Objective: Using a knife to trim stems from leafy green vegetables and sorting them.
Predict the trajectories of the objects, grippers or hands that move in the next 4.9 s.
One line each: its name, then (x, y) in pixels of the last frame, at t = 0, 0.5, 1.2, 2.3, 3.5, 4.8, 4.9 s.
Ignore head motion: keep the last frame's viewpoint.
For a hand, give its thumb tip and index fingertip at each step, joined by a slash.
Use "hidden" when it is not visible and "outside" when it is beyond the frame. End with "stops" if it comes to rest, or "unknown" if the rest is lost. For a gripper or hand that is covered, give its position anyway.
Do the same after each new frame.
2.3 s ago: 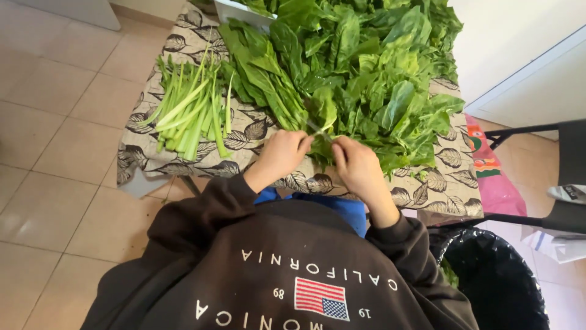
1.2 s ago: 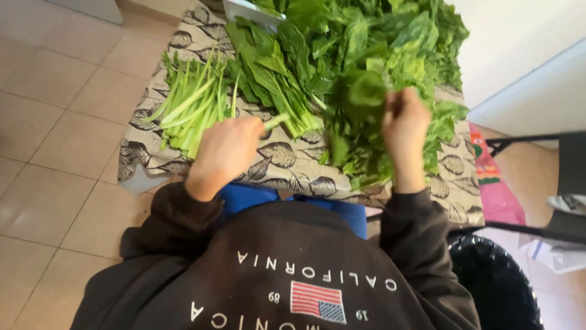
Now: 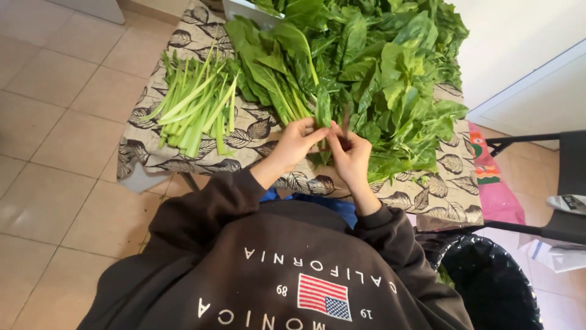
red-handled knife: (346, 124) hidden hidden (297, 104) (349, 88) (338, 102) (318, 106)
long-stemmed green leaf: (298, 50) (285, 72) (375, 149) (374, 124) hidden hidden hidden
broad green leaf: hidden hidden hidden (275, 65) (317, 33) (359, 97) (359, 97)
left hand: (330, 129)/(330, 124) (299, 100)/(306, 104) (304, 163)/(309, 181) (283, 129)/(272, 94) (307, 88)/(315, 94) (218, 74)/(218, 75) (214, 81)/(216, 83)
right hand: (329, 135)/(328, 133) (385, 120)/(413, 95) (342, 163)/(331, 157) (298, 117)/(306, 114) (354, 114)/(347, 101) (337, 125)/(343, 126) (313, 121)/(320, 120)

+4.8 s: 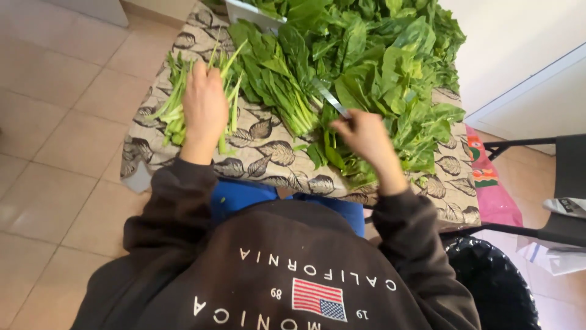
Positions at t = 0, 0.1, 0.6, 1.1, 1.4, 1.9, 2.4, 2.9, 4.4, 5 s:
red-handled knife: (335, 104) (316, 107) (315, 106) (338, 112) (343, 166) (305, 184) hidden hidden (333, 182) (350, 157)
dark green leaf: hidden (275, 62) (272, 66) (276, 69) (354, 107) (365, 173) (379, 169) (383, 108) (382, 116) (382, 116)
light green leaf: hidden hidden hidden hidden hidden hidden hidden hidden (279, 57) (334, 69)
left hand: (216, 78)/(216, 79) (212, 84)/(214, 87) (279, 130)/(268, 116) (310, 109)/(322, 110) (321, 139)/(324, 154) (301, 198)/(279, 196) (241, 143)/(239, 149) (262, 113)/(254, 95) (293, 87)/(285, 86) (295, 105)/(301, 102)
right hand: (334, 126)/(341, 127) (311, 123)/(317, 121) (311, 117)/(316, 119) (338, 125)/(326, 131) (333, 154)/(329, 143) (313, 183)/(315, 195) (352, 190)/(359, 201) (420, 105)/(433, 93) (336, 229)/(323, 220) (354, 178)/(359, 158)

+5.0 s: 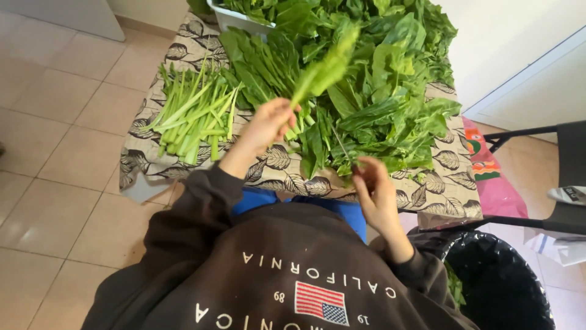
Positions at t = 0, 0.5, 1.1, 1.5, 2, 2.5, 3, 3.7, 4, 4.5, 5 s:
red-handled knife: (347, 156) (358, 142) (334, 139) (321, 138) (305, 136) (357, 118) (343, 80) (311, 87) (279, 135) (317, 145) (324, 127)
light green leaf: (326, 68) (348, 120) (306, 153) stops
small green leaf: hidden hidden hidden hidden hidden (310, 98) (332, 100) hidden hidden hidden hidden
long green leaf: hidden hidden hidden hidden hidden hidden (282, 64) (284, 68) (284, 67) (360, 78) (361, 104)
left hand: (291, 107)/(297, 104) (315, 137)/(316, 140) (296, 141)/(293, 142) (277, 131)/(268, 107) (234, 111)/(219, 98) (302, 116)/(294, 113) (314, 131)/(313, 127) (287, 131)/(287, 126) (296, 115)/(300, 113) (307, 134)/(307, 145) (316, 143)/(311, 147)
right hand: (352, 176)/(356, 156) (361, 151)/(361, 141) (363, 163)/(364, 158) (302, 166)/(320, 143) (327, 158)/(327, 151) (352, 145)/(348, 136) (333, 108)/(342, 106) (307, 103)/(311, 101) (289, 149)/(292, 132) (327, 161)/(326, 157) (340, 147)/(345, 153)

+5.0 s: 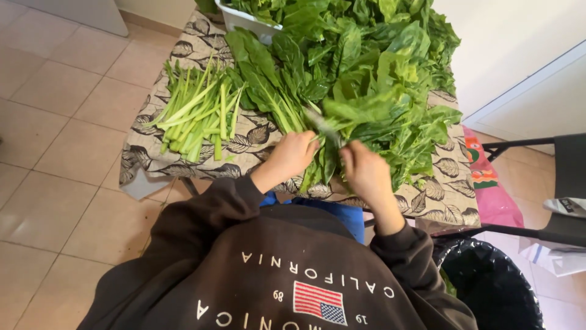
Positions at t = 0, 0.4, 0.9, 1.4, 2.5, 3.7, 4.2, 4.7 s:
red-handled knife: (328, 130) (349, 136) (376, 144) (405, 152) (467, 129) (354, 129) (334, 139) (304, 196)
long green leaf: (366, 108) (361, 123) (367, 118) (371, 123) hidden hidden hidden hidden
green leaf: hidden hidden hidden (264, 90) (287, 96) hidden hidden hidden
oval green leaf: hidden hidden hidden hidden hidden (322, 78) (381, 163) (362, 197)
left hand: (320, 146)/(314, 149) (319, 146)/(318, 155) (249, 127)/(243, 141) (233, 107)/(222, 96) (297, 151)/(300, 151) (301, 104)/(312, 108) (326, 156)/(320, 171) (299, 180)/(301, 187)
right hand: (343, 150)/(348, 156) (341, 152)/(350, 160) (376, 145)/(381, 146) (421, 164)/(420, 160) (470, 157)/(473, 151) (359, 146)/(349, 141) (333, 157)/(335, 162) (324, 194)/(327, 199)

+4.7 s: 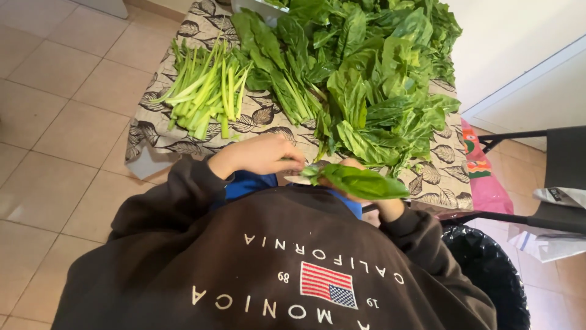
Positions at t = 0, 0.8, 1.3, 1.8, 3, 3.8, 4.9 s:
red-handled knife: (304, 181) (305, 117) (306, 82) (340, 121) (387, 147) (356, 164) (379, 116)
oval green leaf: (363, 182) (388, 74) hidden hidden hidden hidden hidden
large long-stemmed green leaf: hidden hidden (259, 44) (282, 44) (415, 12) (392, 50) (393, 81)
left hand: (301, 163)/(302, 170) (241, 96)/(231, 74) (287, 125)/(286, 123) (296, 102)/(297, 96) (311, 60)/(311, 53) (333, 97)/(336, 98) (320, 130)/(324, 121)
right hand: (324, 179)/(327, 184) (397, 70)/(401, 60) (305, 104)/(312, 103) (321, 92)/(321, 94) (418, 113)/(417, 107) (360, 173)/(347, 164) (376, 122)/(382, 132)

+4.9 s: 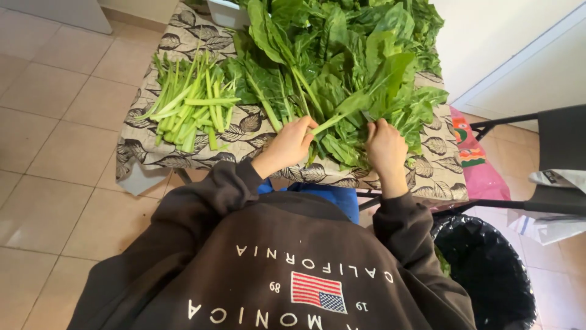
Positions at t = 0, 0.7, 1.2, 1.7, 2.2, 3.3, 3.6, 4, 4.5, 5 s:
red-handled knife: (370, 120) (364, 145) (359, 164) (370, 156) (381, 148) (356, 134) (348, 118) (312, 165) (452, 112) (409, 118)
long-stemmed green leaf: (267, 35) (267, 35) (267, 35) (270, 45) (297, 19) hidden hidden hidden hidden hidden
long green leaf: hidden hidden hidden hidden hidden (285, 27) (386, 47) (367, 160) (379, 84) (382, 95)
left hand: (311, 137)/(315, 128) (247, 130)/(251, 118) (223, 106)/(212, 88) (304, 90)/(293, 95) (297, 80)/(303, 80) (304, 85)/(295, 77) (313, 86)/(309, 91) (290, 157)/(295, 150) (207, 83)/(206, 72) (279, 125)/(263, 122)
right hand: (367, 127)/(374, 135) (364, 131)/(372, 141) (366, 178)/(369, 186) (397, 165)/(403, 164) (385, 149)/(372, 145) (346, 130)/(355, 146) (338, 122)/(338, 122) (323, 169)/(325, 175) (410, 93)/(414, 93) (420, 100)/(428, 83)

